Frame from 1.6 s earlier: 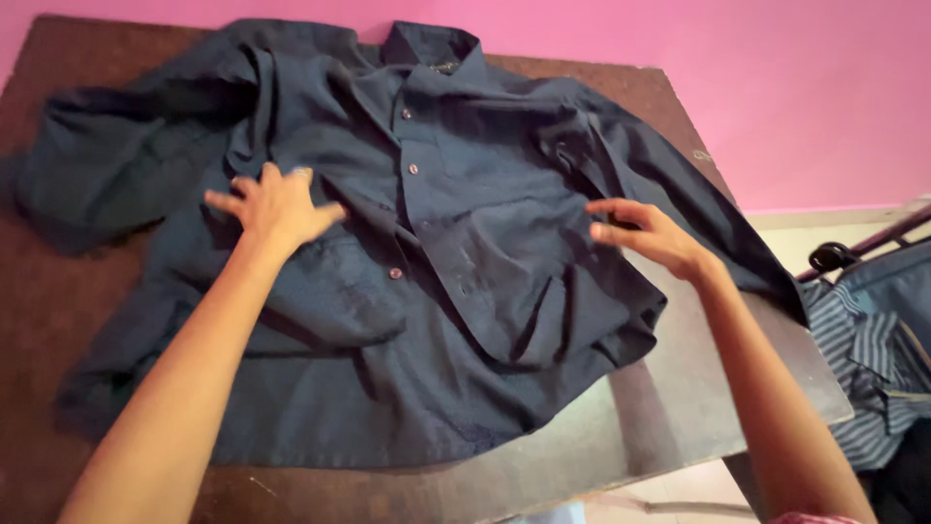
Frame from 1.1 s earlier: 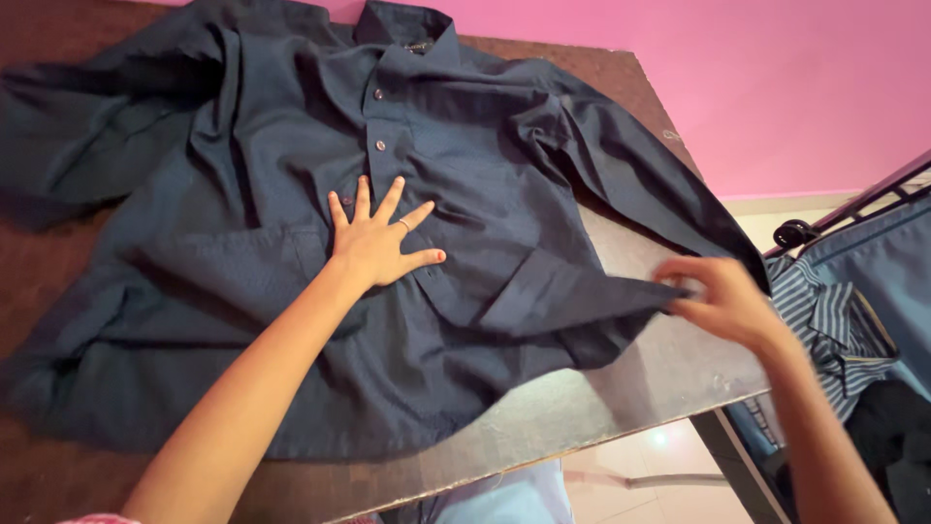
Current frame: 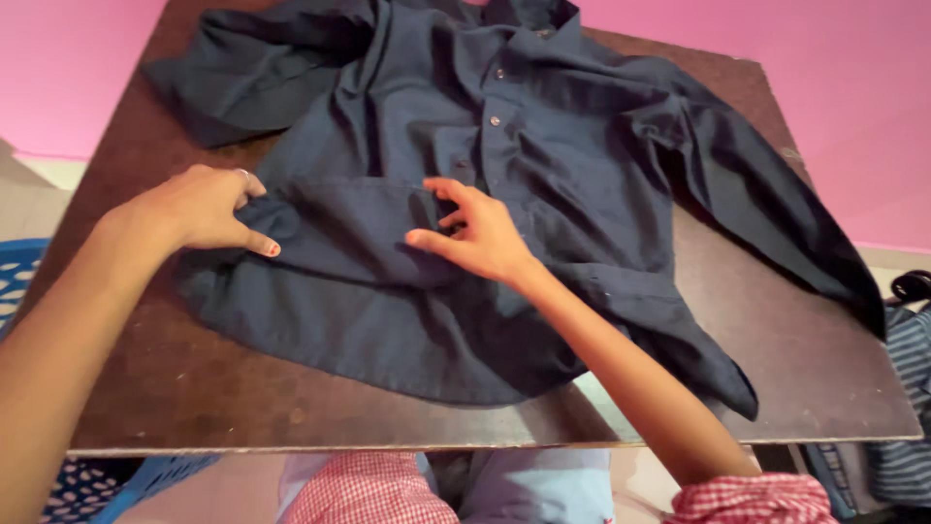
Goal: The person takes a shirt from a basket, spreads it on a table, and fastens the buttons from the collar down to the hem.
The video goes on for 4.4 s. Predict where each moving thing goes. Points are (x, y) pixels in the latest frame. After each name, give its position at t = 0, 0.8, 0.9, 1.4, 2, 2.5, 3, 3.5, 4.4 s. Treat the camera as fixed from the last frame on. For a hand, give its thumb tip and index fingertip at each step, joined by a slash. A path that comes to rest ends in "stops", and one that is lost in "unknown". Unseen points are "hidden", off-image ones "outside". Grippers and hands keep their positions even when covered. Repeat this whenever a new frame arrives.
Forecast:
navy blue button-up shirt: (473, 196) (471, 225) (472, 227) (467, 219) (473, 194) (468, 197) (494, 233) (495, 234) (487, 219)
left hand: (269, 257)/(255, 188) (178, 459)/(181, 405) (250, 420)/(266, 363) (561, 279)/(585, 261) (515, 192)/(520, 161) (506, 235)/(524, 193) (519, 345)/(548, 291) (486, 233)/(484, 217) (486, 219)/(483, 212)
right hand: (416, 243)/(433, 184) (579, 407)/(530, 354) (623, 364)/(594, 304) (674, 326)/(674, 318) (660, 371)/(647, 331) (832, 505)/(787, 460) (604, 240)/(612, 205) (523, 233)/(540, 220) (499, 211)/(504, 205)

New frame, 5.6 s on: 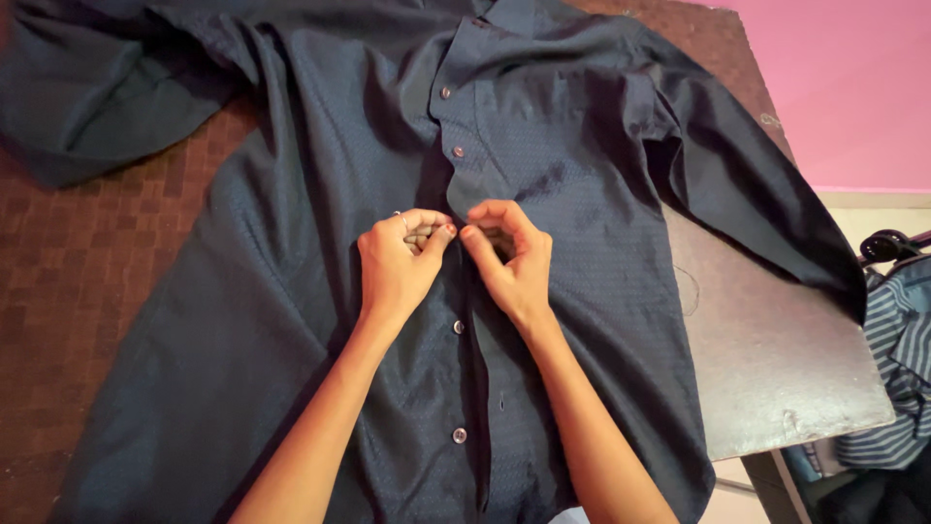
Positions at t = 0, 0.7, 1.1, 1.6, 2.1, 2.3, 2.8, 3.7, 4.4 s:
navy blue button-up shirt: (457, 233) (453, 233) (453, 231) (448, 229) (448, 225) (452, 230) (447, 220) (443, 191) (457, 200)
left hand: (449, 224)/(446, 219) (441, 227)/(443, 213) (449, 221)/(443, 216) (444, 219)/(438, 210) (444, 219)/(453, 208) (450, 222)/(453, 210) (435, 205)/(406, 160) (393, 156)/(392, 123) (444, 215)/(438, 206)
right hand: (471, 229)/(475, 216) (460, 235)/(479, 219) (457, 233)/(480, 218) (461, 230)/(466, 221) (467, 223)/(467, 219) (471, 224)/(464, 225) (465, 205)/(480, 162) (553, 163)/(549, 122) (487, 226)/(494, 200)

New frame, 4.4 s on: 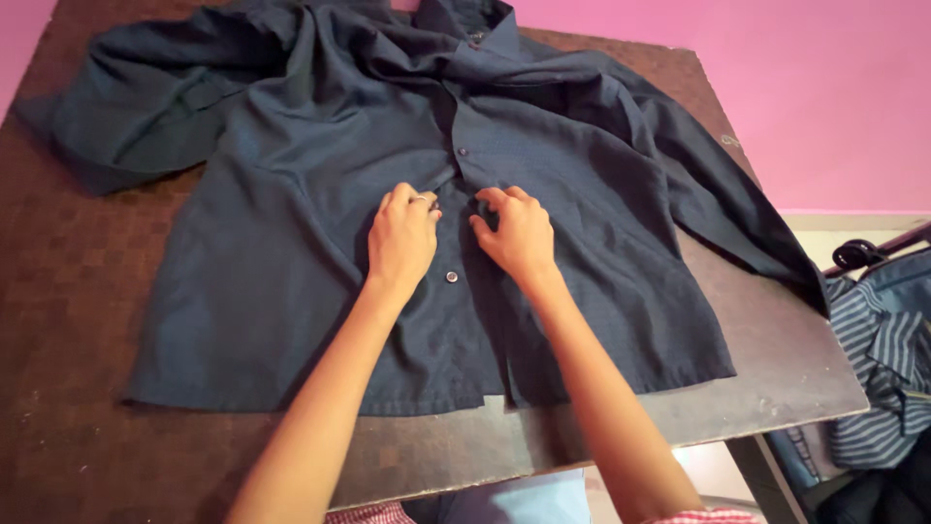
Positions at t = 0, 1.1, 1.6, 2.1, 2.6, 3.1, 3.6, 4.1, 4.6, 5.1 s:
navy blue button-up shirt: (448, 196) (447, 192) (449, 195) (447, 195) (444, 191) (438, 195) (440, 191) (445, 188) (499, 245) (533, 257)
left hand: (438, 209)/(432, 202) (457, 210)/(455, 204) (457, 207)/(456, 201) (450, 206)/(451, 199) (451, 204)/(441, 200) (448, 202)/(445, 197) (453, 204)/(461, 196) (419, 209)/(391, 156) (446, 318)/(425, 275) (436, 256)/(452, 201)
right hand: (475, 218)/(480, 196) (478, 208)/(479, 194) (474, 214)/(474, 199) (476, 213)/(470, 205) (455, 214)/(471, 192) (462, 210)/(468, 197) (469, 210)/(467, 205) (489, 212)/(518, 174) (605, 306)/(620, 260) (570, 199)/(550, 183)

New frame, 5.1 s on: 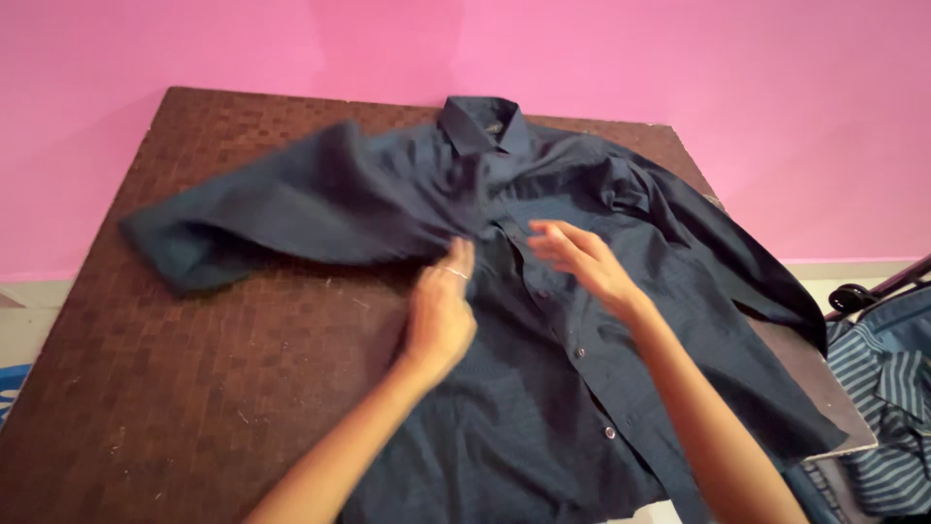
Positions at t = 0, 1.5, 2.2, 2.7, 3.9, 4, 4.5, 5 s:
navy blue button-up shirt: (531, 284) (491, 271) (445, 277) (461, 261) (453, 245) stops
left hand: (450, 293)/(459, 246) (441, 261)/(431, 221) (454, 347)/(450, 325) (468, 305)/(458, 278) (463, 299)/(461, 287) (463, 299)/(461, 287) (460, 285)/(457, 281) (459, 284)/(456, 280)
right hand: (554, 234)/(537, 225) (519, 252)/(513, 224) (495, 305)/(490, 287) (478, 293)/(460, 281) (489, 282)/(478, 275) (483, 288)/(480, 284) (474, 289)/(482, 271) (480, 283)/(478, 257)

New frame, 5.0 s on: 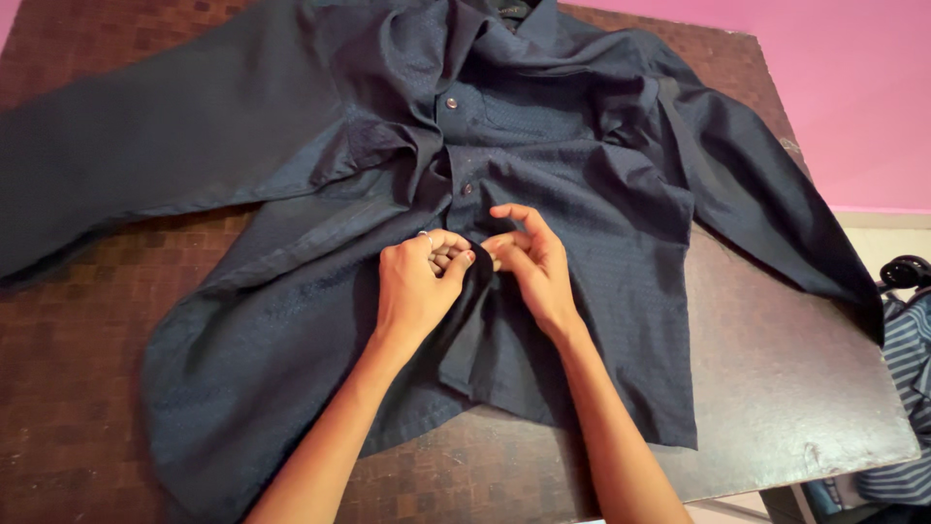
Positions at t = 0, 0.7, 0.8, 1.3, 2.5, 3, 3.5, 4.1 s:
navy blue button-up shirt: (465, 207) (471, 208) (470, 209) (467, 206) (466, 200) (468, 199) (537, 251) (603, 258)
left hand: (468, 251)/(466, 246) (457, 248)/(460, 236) (457, 246)/(458, 236) (452, 239)/(449, 226) (455, 237)/(467, 231) (438, 215)/(423, 176) (508, 368)/(520, 324) (356, 215)/(351, 200)
right hand: (495, 249)/(496, 217) (473, 257)/(483, 237) (469, 257)/(481, 238) (470, 249)/(483, 227) (480, 244)/(478, 242) (470, 249)/(487, 199) (613, 292)/(591, 258) (652, 261)/(650, 245)

